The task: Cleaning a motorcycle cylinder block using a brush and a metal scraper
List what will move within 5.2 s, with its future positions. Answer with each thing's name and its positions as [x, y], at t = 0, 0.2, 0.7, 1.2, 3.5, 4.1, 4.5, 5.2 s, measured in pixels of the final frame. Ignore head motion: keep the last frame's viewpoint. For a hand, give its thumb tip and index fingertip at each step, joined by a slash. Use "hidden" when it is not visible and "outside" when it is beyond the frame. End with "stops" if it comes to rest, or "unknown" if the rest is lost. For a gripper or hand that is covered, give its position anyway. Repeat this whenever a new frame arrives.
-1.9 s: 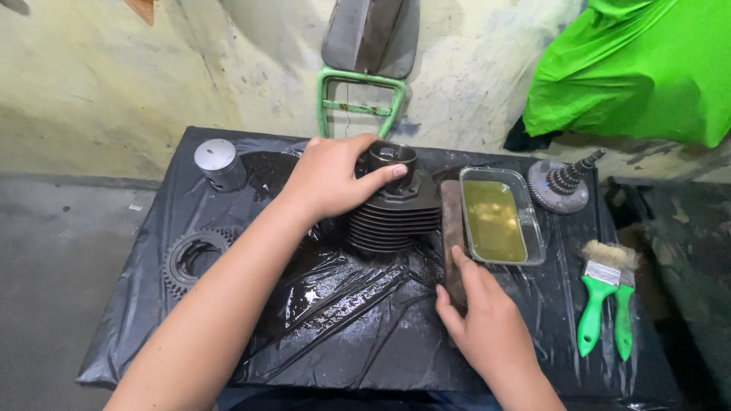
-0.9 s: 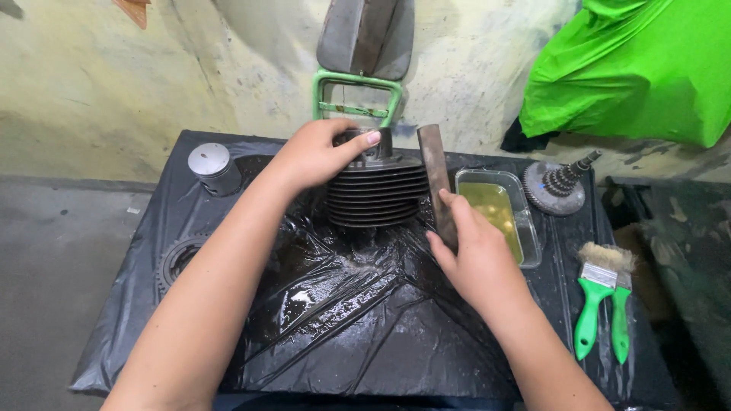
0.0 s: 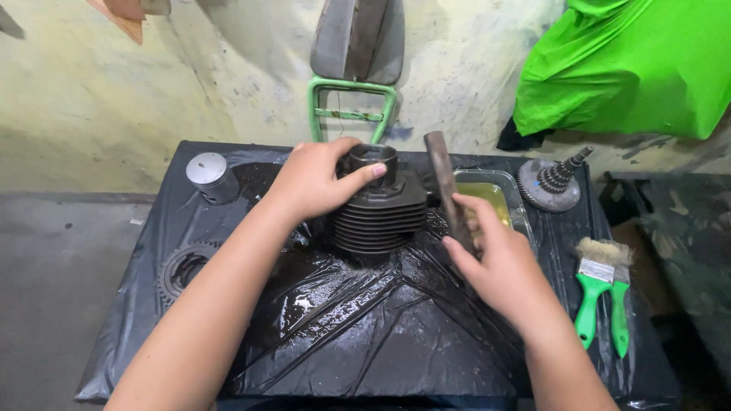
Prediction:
finned motorcycle cylinder block: [377, 205] [382, 217] [379, 232] [379, 234] [373, 238] stops
wooden-handled wire brush: [448, 194] [481, 192] [507, 197] [542, 202] [540, 269] stops
green-handled paintbrush: [620, 297] [620, 297] [620, 297] hidden [650, 202] [517, 209] [526, 211] [531, 213]
left hand: [379, 172]/[363, 149] [385, 202]/[371, 165] [385, 235]/[370, 187] [388, 238]/[386, 182] [342, 237]/[344, 196] [329, 230]/[336, 204] [331, 231]/[339, 211] [328, 225]/[336, 212]
right hand: [446, 245]/[452, 197] [484, 239]/[487, 195] [523, 240]/[521, 226] [561, 234]/[550, 223] [705, 195]/[697, 205] [499, 210]/[503, 212] [522, 197]/[521, 202] [521, 199]/[525, 210]

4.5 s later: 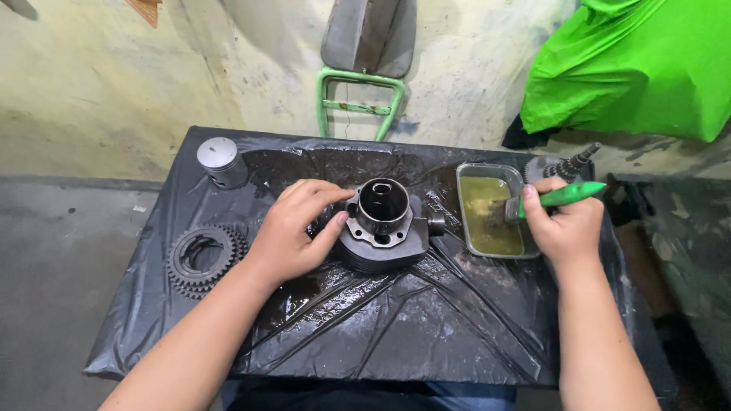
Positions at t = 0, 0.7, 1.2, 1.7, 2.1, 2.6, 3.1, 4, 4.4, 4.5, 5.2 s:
green-handled paintbrush: [535, 203] [539, 206] [525, 209] [522, 206] [530, 202] [550, 199] [488, 189] [459, 213] [470, 193] [477, 190] [410, 240]
left hand: [344, 216]/[352, 196] [341, 210]/[349, 197] [333, 203]/[340, 192] [335, 203]/[344, 195] [335, 202]/[345, 195] [331, 204]/[342, 195] [333, 202]/[342, 193] [328, 199]/[337, 191] [327, 198]/[336, 193] [326, 199]/[335, 194] [278, 179]/[301, 161]
right hand: [530, 190]/[529, 196] [529, 192]/[533, 203] [511, 202]/[519, 209] [509, 199]/[514, 205] [516, 196]/[517, 203] [554, 175]/[542, 190] [478, 172]/[473, 180] [448, 192]/[450, 208] [469, 169]/[466, 193] [475, 168]/[468, 187] [408, 216]/[409, 235]

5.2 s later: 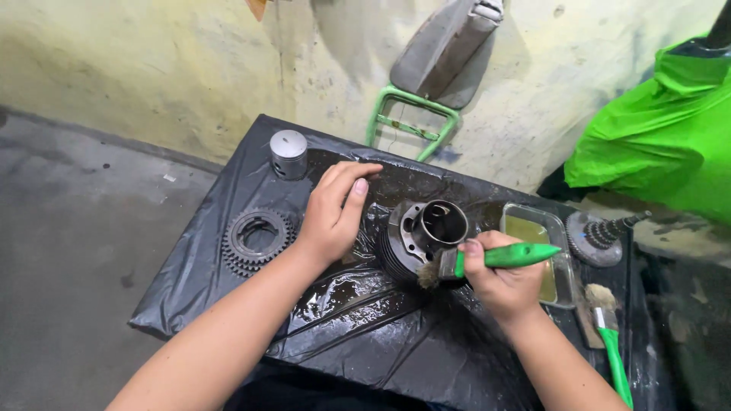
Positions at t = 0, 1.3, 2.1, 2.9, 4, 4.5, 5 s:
green-handled paintbrush: [477, 261] [496, 258] [471, 163] [517, 202] [497, 195] [514, 201] [463, 256]
left hand: [359, 179]/[380, 167] [350, 182]/[354, 155] [387, 198]/[389, 188] [406, 221]/[409, 211] [397, 202]/[401, 206] [392, 198]/[400, 200] [374, 185]/[390, 180]
right hand: [469, 238]/[464, 257] [492, 236]/[484, 254] [466, 148]/[470, 171] [516, 181]/[498, 194] [494, 184]/[487, 182] [521, 186]/[505, 183] [449, 256]/[439, 244]

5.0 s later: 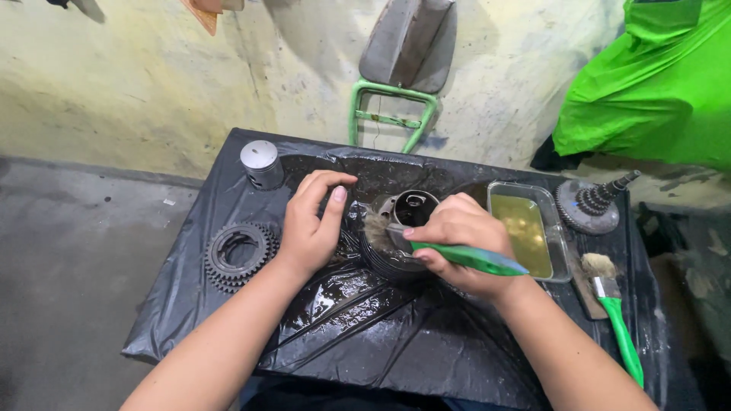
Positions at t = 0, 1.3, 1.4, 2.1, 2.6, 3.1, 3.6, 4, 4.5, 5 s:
wooden-handled wire brush: [584, 285] [584, 285] [584, 285] [584, 285] [584, 285] [588, 275] [610, 276] [644, 304] [647, 322] [686, 293]
green-handled paintbrush: [434, 248] [597, 196] [593, 195] [561, 212] [554, 225] stops
left hand: [338, 187]/[355, 179] [351, 199]/[361, 195] [353, 199]/[363, 194] [352, 198]/[361, 191] [351, 197]/[360, 192] [351, 198]/[360, 193] [355, 200]/[363, 196] stops
right hand: [414, 251]/[406, 239] [610, 175]/[590, 187] [600, 180]/[598, 186] [602, 219]/[608, 231] [566, 266]/[580, 267] [567, 248]/[584, 251] [584, 246]/[590, 248] [610, 271]/[613, 264] [657, 322]/[637, 324] [709, 321]/[694, 293]

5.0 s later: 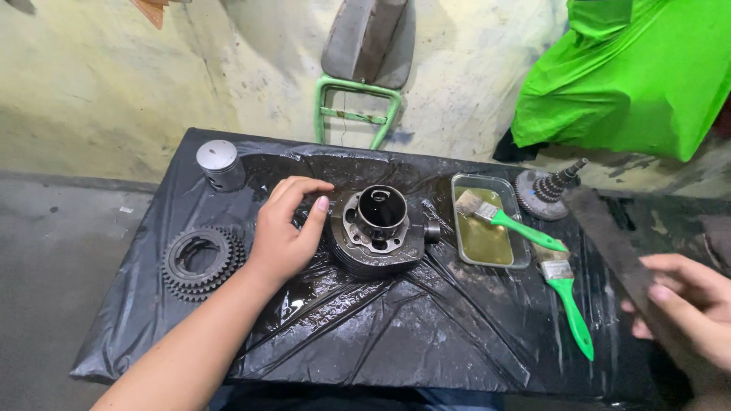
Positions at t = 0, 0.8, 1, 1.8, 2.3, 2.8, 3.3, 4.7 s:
wooden-handled wire brush: [630, 268] [422, 244] [415, 209] [455, 173] [411, 242] [427, 224] [432, 223] [398, 256]
right hand: [651, 292]/[637, 267] [422, 306]/[427, 240] [412, 254]/[420, 205] [485, 211]/[479, 175] [430, 224]/[448, 223] [444, 198]/[454, 182] [448, 198]/[459, 181] [407, 223]/[424, 214]

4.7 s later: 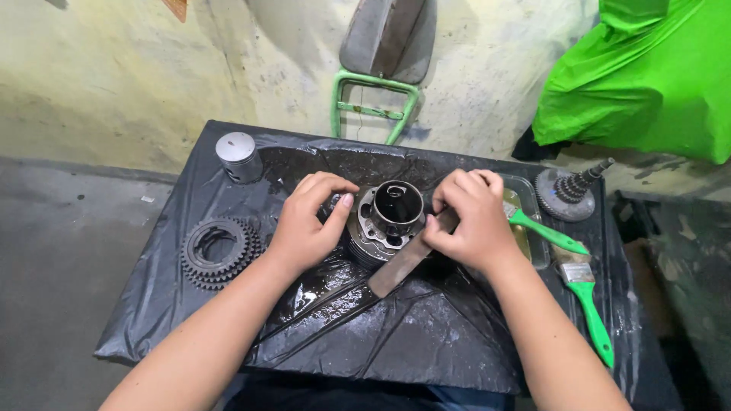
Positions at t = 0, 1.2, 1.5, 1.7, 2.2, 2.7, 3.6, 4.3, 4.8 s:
wooden-handled wire brush: [413, 255] [460, 212] [420, 245] [458, 213] [455, 216] [445, 223] [443, 222] [431, 238] [442, 237]
right hand: [423, 221]/[440, 213] [475, 189]/[489, 185] [435, 210]/[452, 203] [476, 188]/[490, 184] [474, 192]/[488, 188] [458, 195]/[472, 198] [459, 187]/[474, 192] [443, 198]/[456, 199] [450, 200]/[465, 200]

